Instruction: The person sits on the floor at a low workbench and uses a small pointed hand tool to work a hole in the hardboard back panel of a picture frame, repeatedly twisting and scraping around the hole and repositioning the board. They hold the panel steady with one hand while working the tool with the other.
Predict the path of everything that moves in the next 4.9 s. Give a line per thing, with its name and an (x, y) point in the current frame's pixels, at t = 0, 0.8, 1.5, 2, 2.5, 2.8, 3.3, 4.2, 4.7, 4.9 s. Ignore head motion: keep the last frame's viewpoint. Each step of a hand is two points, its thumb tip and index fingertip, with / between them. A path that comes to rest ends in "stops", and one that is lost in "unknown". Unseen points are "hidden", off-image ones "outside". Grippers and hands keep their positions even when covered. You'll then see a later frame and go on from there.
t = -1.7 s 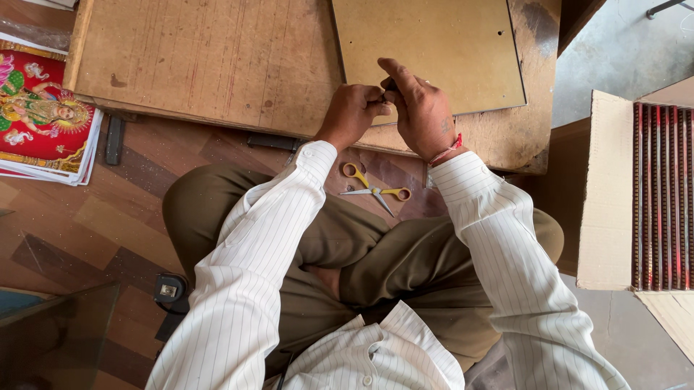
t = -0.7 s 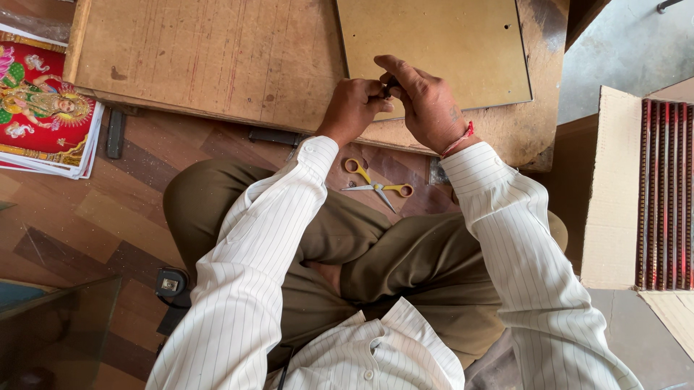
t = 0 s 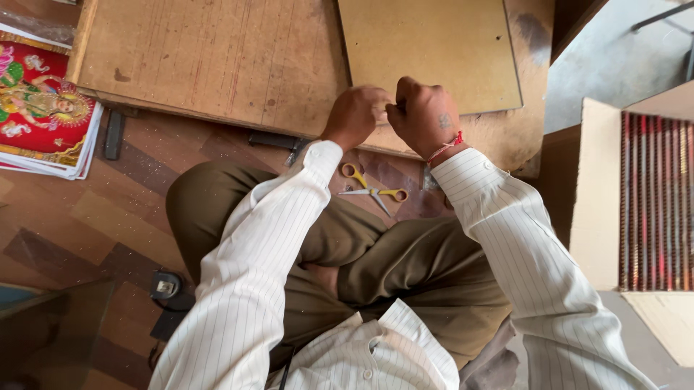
brown hardboard back panel: (427, 39) (409, 74) stops
small pointed hand tool: (413, 125) (438, 158) (443, 158) (447, 161) (448, 160) (445, 159) (454, 161) (449, 157) stops
left hand: (387, 108)/(391, 99) (420, 157)/(412, 163) (423, 152)/(416, 159) (425, 155)/(415, 163) (425, 156)/(411, 165) (425, 155)/(418, 161) (425, 156)/(415, 164) (425, 158)/(417, 167) stops
right hand: (389, 104)/(402, 103) (448, 174)/(452, 164) (463, 174)/(461, 169) (459, 169)/(464, 170) (452, 157)/(451, 158) (453, 170)/(450, 162) (464, 166)/(460, 166) (458, 159)/(452, 156) (453, 162)/(449, 160) (452, 158)/(450, 159)

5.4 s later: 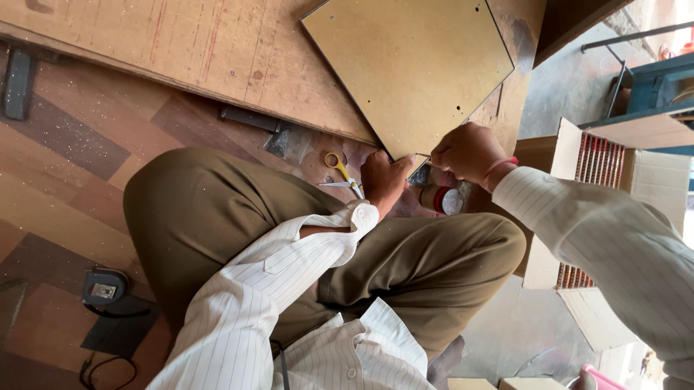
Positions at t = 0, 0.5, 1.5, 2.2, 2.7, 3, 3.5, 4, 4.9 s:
brown hardboard back panel: (409, 68) (406, 57) (417, 57) (398, 32) (402, 35) (408, 37) stops
small pointed hand tool: (429, 156) (421, 159) (465, 162) (449, 116) (408, 114) (397, 113) (431, 148) (420, 136) (393, 136)
left hand: (413, 156)/(406, 167) (410, 155)/(403, 165) (389, 126)/(383, 126) (320, 71)/(287, 38) (356, 121)/(364, 115) (360, 123)/(366, 115) (312, 153)/(311, 151) (297, 130)/(294, 133) (306, 128)/(302, 132)
right hand: (437, 157)/(434, 161) (437, 169)/(428, 162) (448, 155)/(442, 160) (432, 117)/(435, 115) (402, 135)/(413, 109) (392, 135)/(398, 116) (410, 152)/(411, 157) (410, 134)/(401, 135) (381, 141)/(376, 145)

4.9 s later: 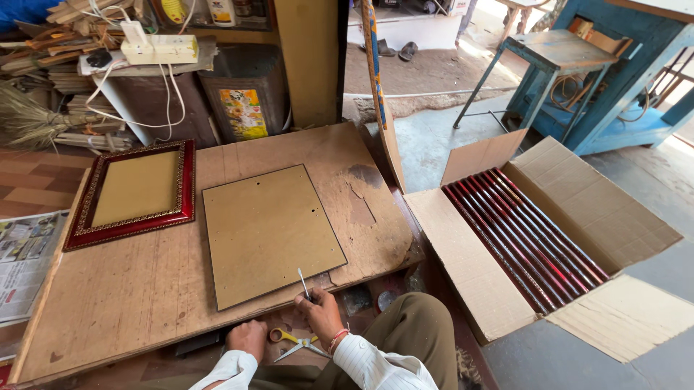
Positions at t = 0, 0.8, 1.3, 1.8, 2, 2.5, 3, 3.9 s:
small pointed hand tool: (305, 288) (297, 302) (295, 308) (314, 269) (321, 256) (292, 270) (285, 274) (360, 229)
left hand: (259, 323)/(260, 328) (282, 306)/(288, 310) (282, 303)/(289, 311) (285, 299)/(289, 299) (281, 298)/(283, 305) (278, 295)/(277, 304) (270, 279)/(265, 279) (292, 279)/(284, 279)
right hand: (296, 297)/(297, 303) (288, 312)/(287, 308) (291, 314)/(291, 305) (306, 299)/(305, 293) (319, 267)/(319, 266) (297, 274)/(298, 273) (289, 277)/(287, 271) (356, 236)/(361, 229)

